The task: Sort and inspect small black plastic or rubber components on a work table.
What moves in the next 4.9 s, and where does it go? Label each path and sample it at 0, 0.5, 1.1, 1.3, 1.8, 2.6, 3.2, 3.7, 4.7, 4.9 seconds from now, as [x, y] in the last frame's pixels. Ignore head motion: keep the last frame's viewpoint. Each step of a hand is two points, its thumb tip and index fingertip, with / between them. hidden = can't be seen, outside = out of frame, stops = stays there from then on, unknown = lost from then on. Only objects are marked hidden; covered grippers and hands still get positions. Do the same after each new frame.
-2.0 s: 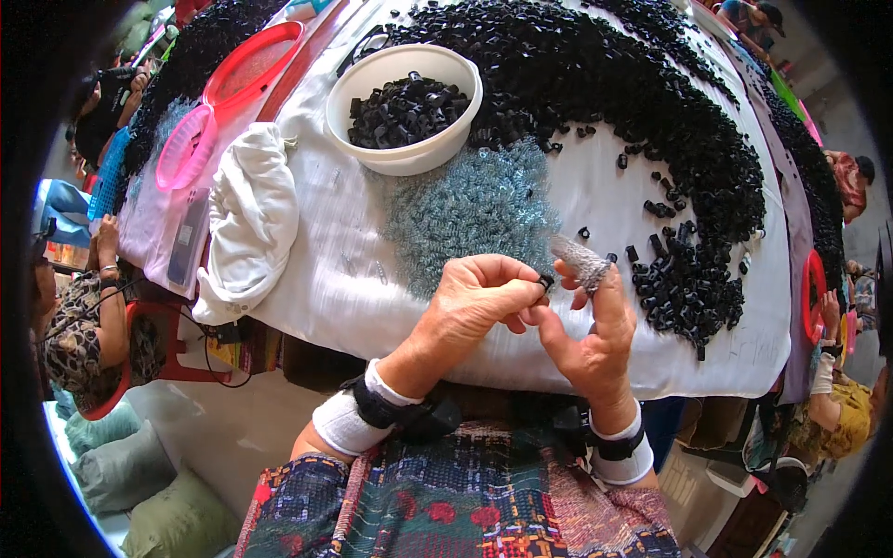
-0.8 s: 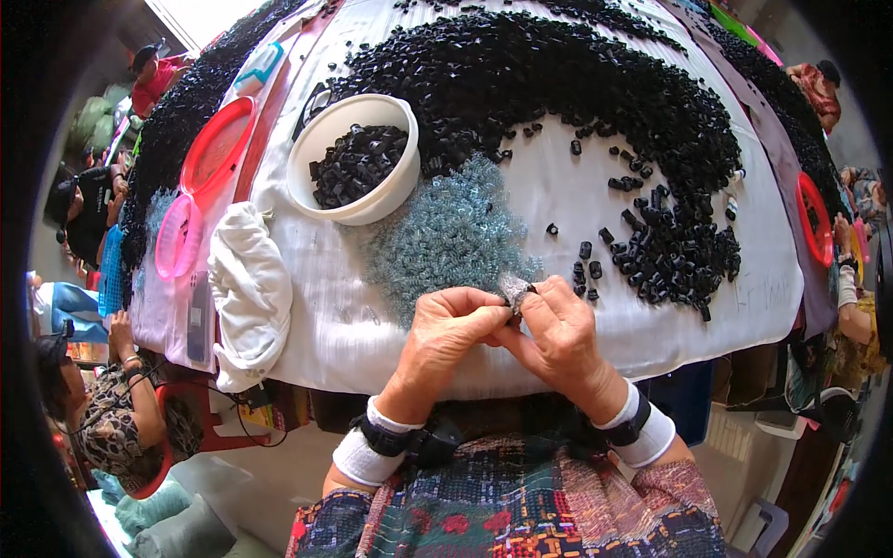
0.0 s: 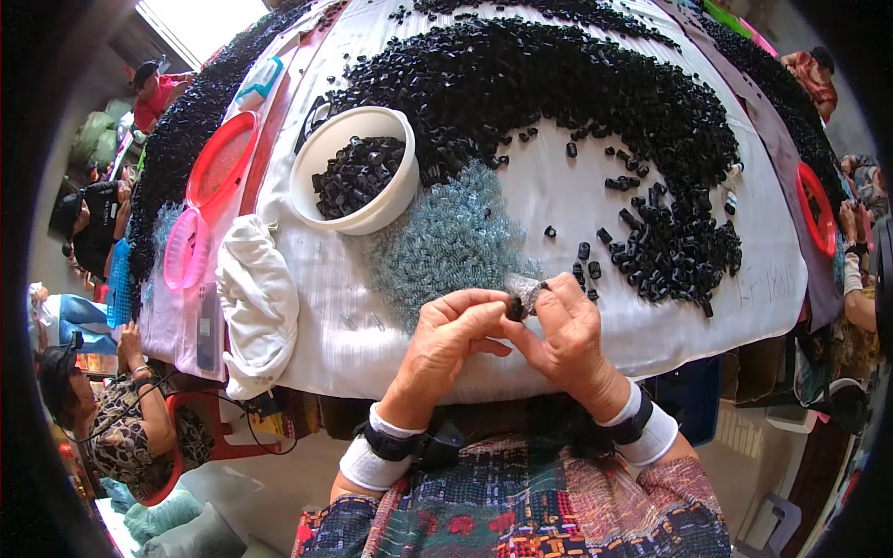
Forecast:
small black plastic component: hidden hidden hidden hidden [518, 297] [456, 313] [482, 308] [514, 308] stops
left hand: [493, 306]/[505, 302] [510, 314]/[518, 320] [330, 210]/[363, 193] [400, 256]/[429, 246] [487, 299]/[502, 290] [444, 321]/[453, 306] [473, 318]/[481, 303] [515, 322]/[511, 299] [516, 328]/[516, 306] [514, 325]/[516, 305]
right hand: [507, 324]/[528, 306] [512, 334]/[531, 311] [610, 264]/[613, 254] [595, 255]/[595, 234] [532, 313]/[531, 284] [573, 273]/[567, 257] [560, 278]/[560, 262] [548, 316]/[532, 292] [538, 320]/[537, 299] [539, 321]/[539, 302]

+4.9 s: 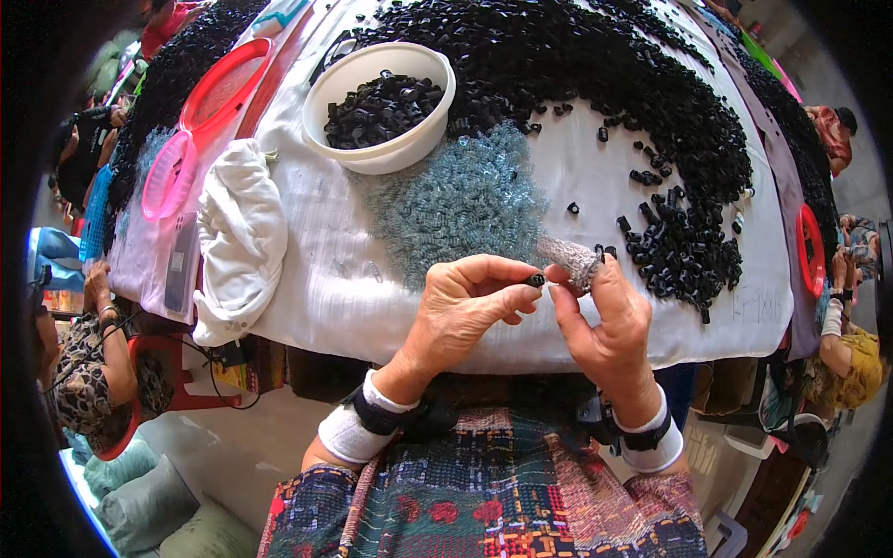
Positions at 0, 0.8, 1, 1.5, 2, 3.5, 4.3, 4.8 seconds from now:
small black plastic component: [536, 280] [536, 277] [527, 279] [528, 287] [543, 290] [550, 281] [548, 297] [551, 286]
left hand: [531, 295]/[534, 275] [530, 290]/[533, 276] [521, 288]/[525, 272] [521, 296]/[525, 281] [540, 301]/[542, 289] [539, 285]/[543, 286] [544, 292]/[544, 296] [539, 295]/[545, 298]
right hand: [557, 296]/[564, 275] [590, 288]/[596, 255] [651, 267]/[653, 248] [608, 289]/[610, 269] [603, 286]/[608, 267] [531, 310]/[558, 268] [535, 307]/[558, 297] [535, 311]/[562, 274]

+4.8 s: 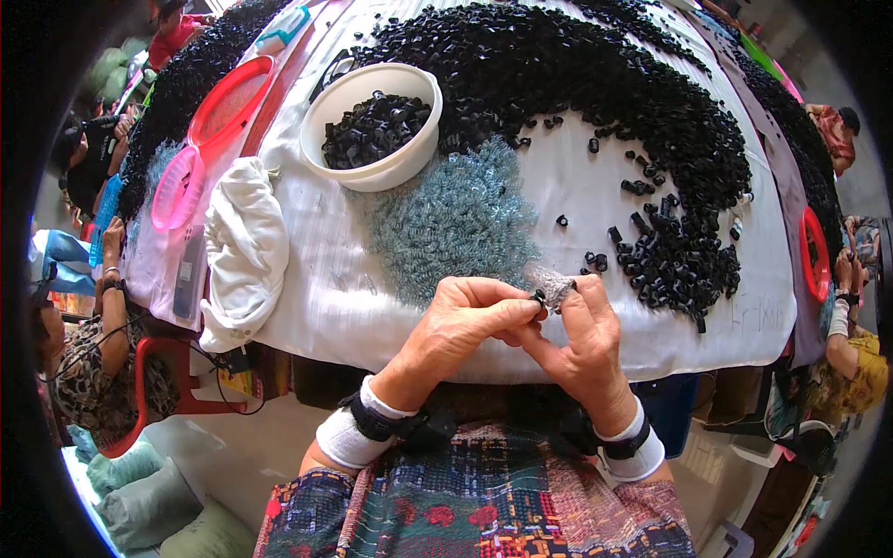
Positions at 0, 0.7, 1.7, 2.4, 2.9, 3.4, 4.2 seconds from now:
small black plastic component: hidden hidden hidden [514, 296] [492, 295] [498, 300] [499, 303]
left hand: [526, 306]/[534, 309] [510, 288]/[521, 292] [459, 237]/[479, 233] [506, 286]/[513, 281] [479, 289]/[486, 278] [485, 299]/[494, 290] [490, 309]/[495, 294]
right hand: [524, 322]/[548, 285] [537, 320]/[557, 281] [610, 275]/[612, 250] [574, 300]/[580, 267] [546, 290]/[542, 265] [597, 280]/[600, 266] [591, 284]/[597, 273]

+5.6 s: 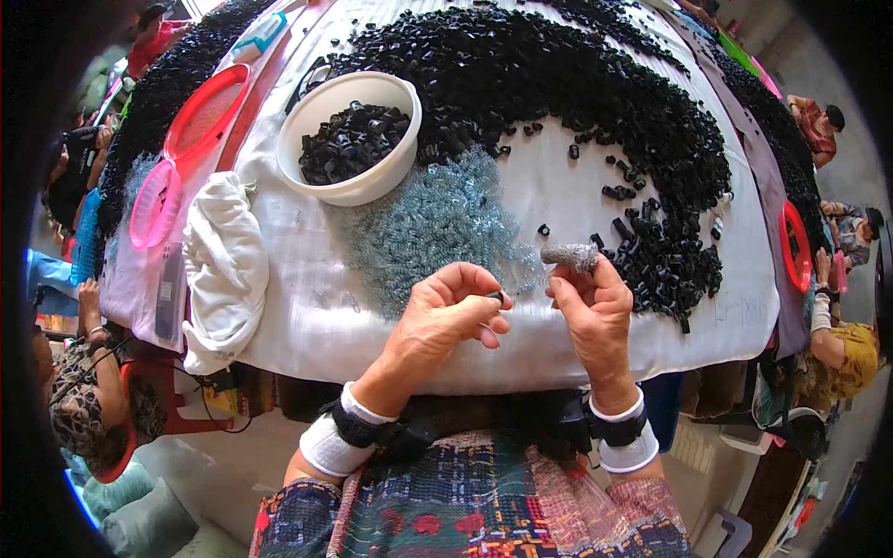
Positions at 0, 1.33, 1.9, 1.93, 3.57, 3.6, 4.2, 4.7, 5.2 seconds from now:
small black plastic component: [495, 297] hidden [478, 274] [480, 276] [505, 306] [504, 306] [508, 306] [512, 307] [490, 313]
small bluish metal spring: [550, 283] [523, 278] hidden hidden hidden hidden hidden hidden hidden
left hand: [498, 296]/[501, 285] [525, 297]/[510, 305] [500, 280]/[500, 267] [498, 279]/[498, 266] [506, 319]/[501, 300] [505, 319]/[501, 299] [504, 319]/[501, 299] [506, 319]/[504, 302] [486, 322]/[484, 308]
right hand: [556, 281]/[557, 266] [537, 281]/[533, 260] [544, 287]/[550, 271] [543, 286]/[550, 271] [525, 312]/[532, 295] [526, 312]/[532, 296] [526, 313]/[532, 292] [532, 323]/[537, 294] [597, 272]/[603, 264]

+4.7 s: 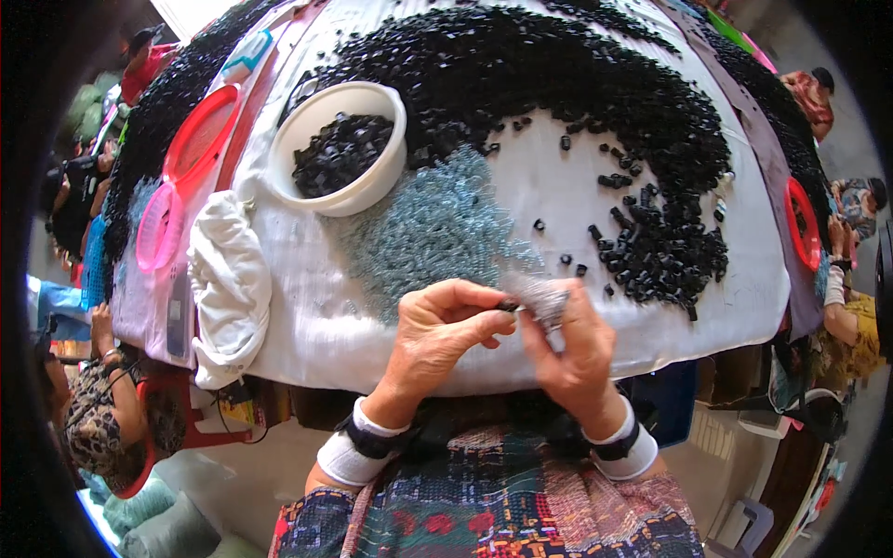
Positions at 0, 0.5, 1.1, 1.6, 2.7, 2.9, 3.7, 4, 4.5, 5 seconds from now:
small black plastic component: [507, 306] [485, 314] [489, 316] [504, 312] [518, 298] [516, 301] [512, 317] [513, 316] [513, 315] [519, 311]
left hand: [501, 318]/[498, 301] [482, 323]/[480, 309] [485, 325]/[485, 311] [504, 321]/[500, 307] [516, 308]/[513, 300] [511, 307]/[510, 303] [506, 316]/[507, 318] [507, 315]/[508, 316] [506, 313]/[507, 315] [513, 319]/[513, 313]
right hand: [528, 321]/[529, 292] [594, 264]/[599, 256] [566, 255]/[568, 246] [537, 301]/[548, 277] [536, 309]/[538, 296] [530, 314]/[537, 294] [503, 333]/[520, 306] [502, 334]/[520, 307] [501, 326]/[518, 311] [504, 326]/[525, 304]

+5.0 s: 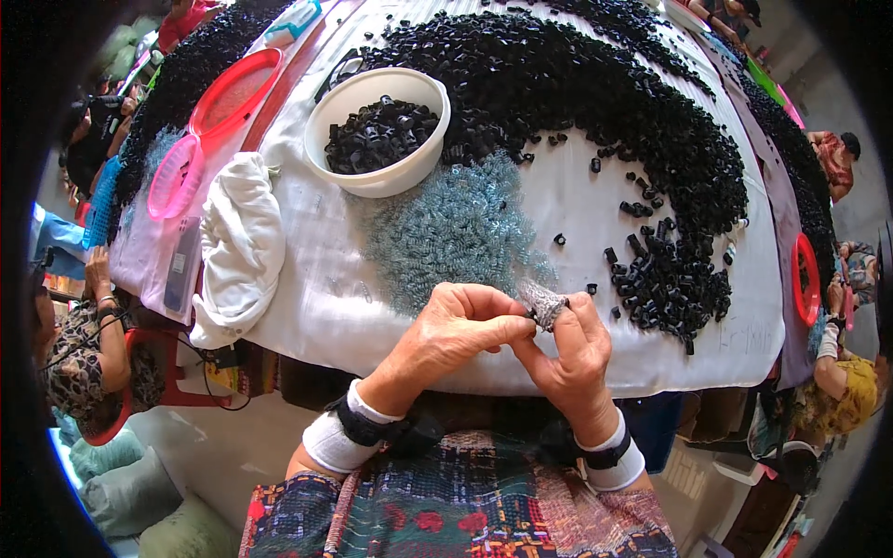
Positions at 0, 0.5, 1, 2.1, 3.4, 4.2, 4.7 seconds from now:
small black plastic component: [532, 318] [526, 325] [530, 321] [353, 125] hidden hidden hidden
small black plastic component: hidden hidden hidden hidden hidden [499, 298] [517, 305]
left hand: [525, 324]/[524, 319] [512, 308]/[521, 320] [522, 326]/[522, 326] [330, 131]/[362, 141] [486, 277]/[493, 268] [487, 305]/[494, 291] [511, 319]/[511, 299]
right hand: [514, 330]/[539, 312] [514, 334]/[541, 324] [514, 332]/[542, 328] [638, 267]/[643, 268] [505, 316]/[516, 279] [557, 290]/[560, 278] [550, 322]/[560, 292]

